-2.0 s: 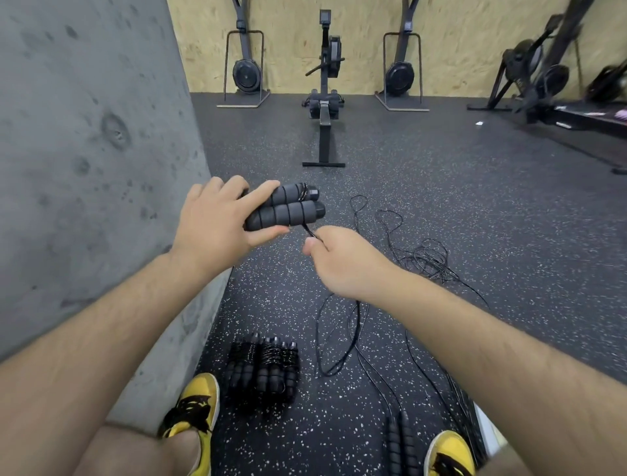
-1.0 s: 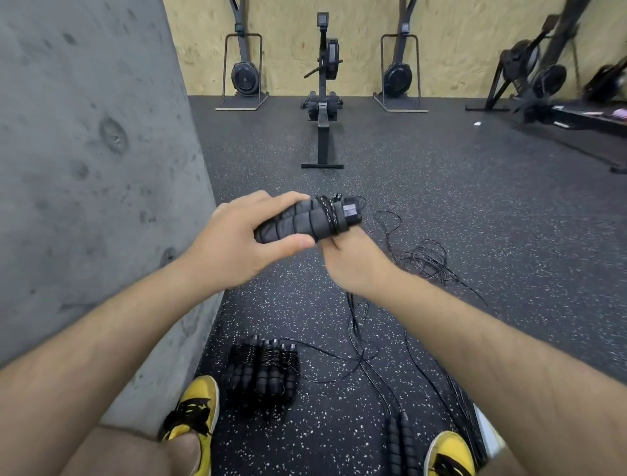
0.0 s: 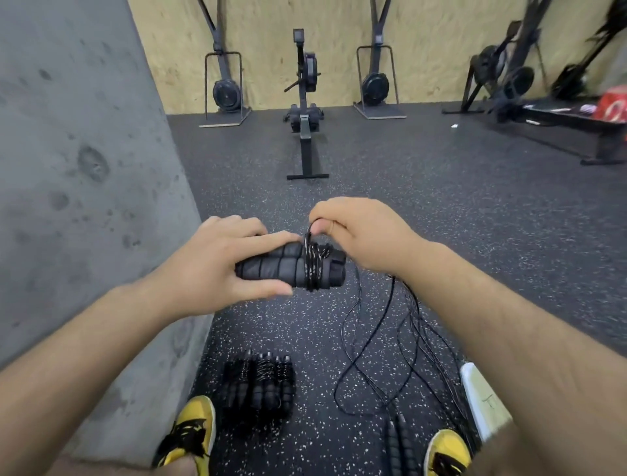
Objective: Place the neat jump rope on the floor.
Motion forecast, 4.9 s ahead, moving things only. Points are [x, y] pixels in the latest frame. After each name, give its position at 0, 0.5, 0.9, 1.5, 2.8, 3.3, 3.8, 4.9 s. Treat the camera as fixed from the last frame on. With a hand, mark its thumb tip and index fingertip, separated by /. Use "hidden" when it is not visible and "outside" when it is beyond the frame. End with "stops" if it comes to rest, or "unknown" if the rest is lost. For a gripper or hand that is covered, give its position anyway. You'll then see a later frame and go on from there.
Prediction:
black jump rope with foam handles: [290, 266] [316, 245] [275, 223] [285, 269] [305, 247] [264, 243] [299, 291] [272, 261]
left hand: [289, 283]/[295, 236] [309, 264]/[305, 206] [276, 241]/[271, 194] [279, 284]/[294, 237] [301, 276]/[299, 223] [262, 269]/[262, 227] [288, 313]/[302, 270] [270, 286]/[275, 241]
right hand: [310, 219]/[312, 229] [331, 250]/[314, 257] [296, 248]/[296, 268] [294, 248]/[295, 246] [313, 264]/[317, 277] [302, 268]/[315, 276] [311, 232]/[315, 236] [303, 268]/[317, 279]

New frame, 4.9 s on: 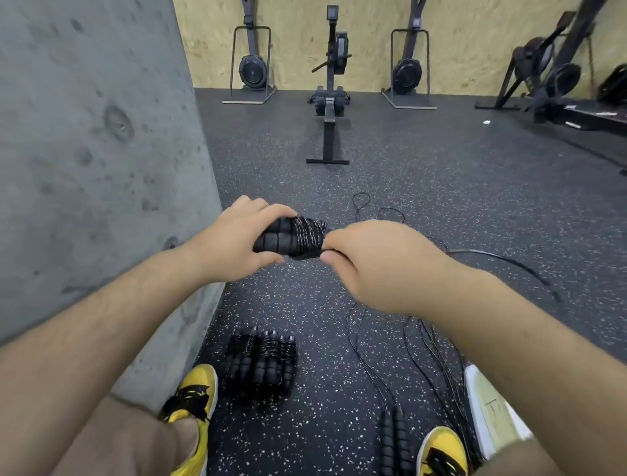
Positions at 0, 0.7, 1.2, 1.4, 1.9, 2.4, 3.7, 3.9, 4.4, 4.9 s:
black jump rope with foam handles: [289, 238] [340, 263] [304, 223] [289, 227] [316, 267] [340, 222] [287, 175] [293, 179] [299, 180] [299, 178]
left hand: [284, 263]/[292, 218] [314, 299]/[331, 229] [285, 252]/[291, 195] [273, 252]/[279, 199] [292, 283]/[311, 240] [327, 257]/[331, 197] [289, 219]/[290, 155] [299, 219]/[296, 156] [306, 218]/[301, 156] [291, 216]/[305, 156]
right hand: [321, 246]/[335, 259] [341, 230]/[337, 242] [294, 256]/[288, 278] [298, 270]/[319, 294] [325, 218]/[328, 228] [332, 237]/[328, 225] [316, 202]/[306, 173] [325, 199]/[318, 185] [333, 212]/[336, 210] [323, 223]/[338, 218]

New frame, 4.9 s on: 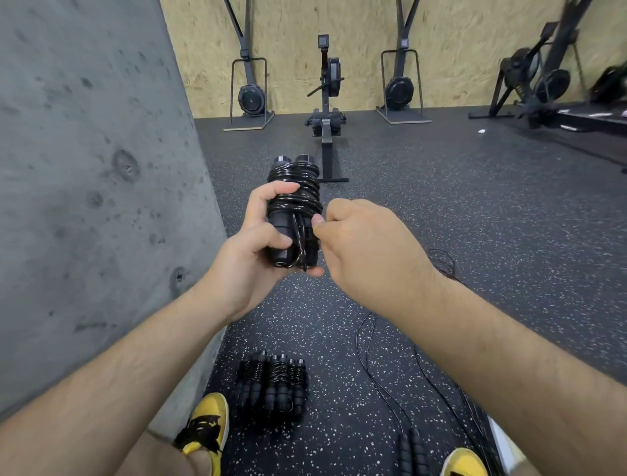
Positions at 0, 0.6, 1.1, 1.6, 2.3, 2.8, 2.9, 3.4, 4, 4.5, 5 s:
black jump rope with foam handles: [294, 211] [294, 210] [285, 209] [291, 211] [293, 213] [285, 226] [287, 232] [289, 266] [280, 371] [252, 437] [259, 447]
left hand: [288, 247]/[299, 190] [299, 238]/[299, 188] [293, 240]/[290, 188] [299, 269]/[301, 203] [291, 270]/[289, 194] [282, 263]/[281, 204] [282, 259]/[282, 210] [285, 285]/[285, 251] [276, 383]/[281, 357] [244, 445]/[248, 423] [294, 418]/[293, 438]
right hand: [320, 251]/[334, 246] [318, 239]/[312, 230] [305, 231]/[291, 223] [286, 239]/[281, 252] [277, 252]/[300, 227] [293, 259]/[279, 205] [285, 253]/[284, 213] [301, 279]/[297, 253] [283, 383]/[285, 363] [255, 446]/[256, 426] [299, 408]/[293, 442]

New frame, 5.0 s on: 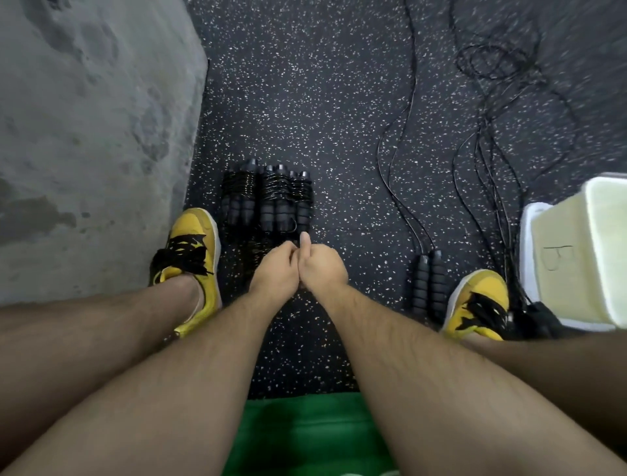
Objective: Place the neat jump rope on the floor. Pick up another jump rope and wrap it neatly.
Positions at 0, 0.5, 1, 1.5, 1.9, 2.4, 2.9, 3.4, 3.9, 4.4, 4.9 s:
black jump rope with foam handles: [428, 287] [415, 284] [409, 281] [424, 156] outside outside outside hidden hidden hidden hidden
left hand: [302, 244]/[300, 263] [413, 265]/[415, 260] [415, 265]/[415, 249] [430, 140]/[420, 110] unknown
right hand: [307, 233]/[300, 266] [417, 275]/[431, 256] [412, 272]/[428, 257] [411, 169]/[450, 130] outside outside outside unknown

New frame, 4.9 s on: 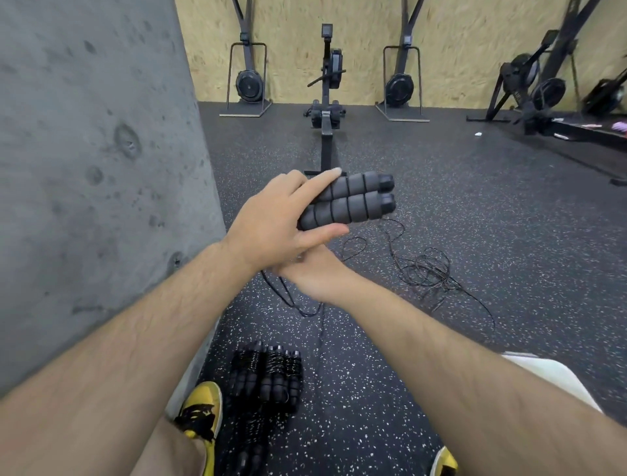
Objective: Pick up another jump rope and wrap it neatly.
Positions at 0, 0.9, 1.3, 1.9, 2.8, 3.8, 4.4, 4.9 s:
black jump rope with foam handles: [341, 200] [302, 235] [309, 232] [315, 235] [325, 239] [328, 237] [292, 221] [310, 262]
left hand: [342, 227]/[334, 171] [297, 254]/[312, 206] [306, 256]/[311, 207] [311, 256]/[302, 204] [330, 257]/[332, 204] [329, 261]/[332, 200] [294, 240]/[290, 197] [309, 278]/[319, 231]
right hand: [266, 264]/[272, 226] [326, 236]/[338, 252] [345, 225]/[344, 233] [321, 246]/[356, 187] [325, 266]/[341, 223] [348, 213]/[340, 225] [316, 263]/[329, 283] [354, 224]/[349, 230]

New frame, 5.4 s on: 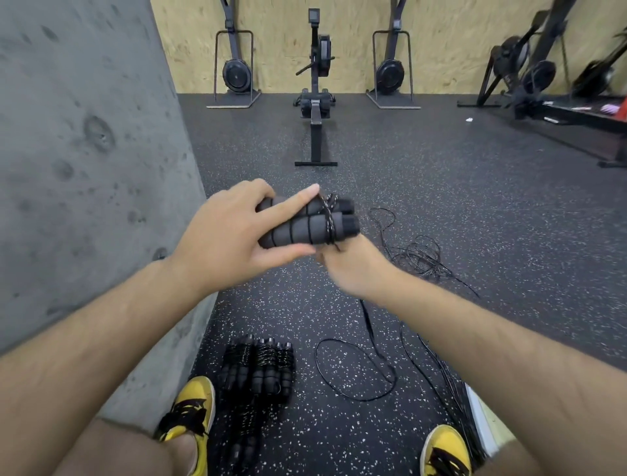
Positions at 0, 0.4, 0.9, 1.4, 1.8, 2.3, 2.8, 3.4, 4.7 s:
black jump rope with foam handles: [306, 222] [279, 211] [290, 240] [320, 266] [316, 251] [289, 205] [289, 229] [323, 263] [287, 225]
left hand: [308, 245]/[312, 184] [285, 229]/[282, 184] [292, 256]/[298, 212] [320, 285]/[326, 235] [305, 270]/[325, 204] [289, 223]/[293, 174] [290, 243]/[299, 200] [318, 281]/[327, 224] [289, 242]/[284, 203]
right hand: [324, 246]/[311, 259] [299, 249]/[303, 270] [325, 220]/[330, 219] [339, 220]/[334, 221] [336, 221]/[326, 227] [307, 246]/[299, 265] [313, 251]/[331, 269] [336, 218]/[331, 221] [310, 255]/[325, 277]

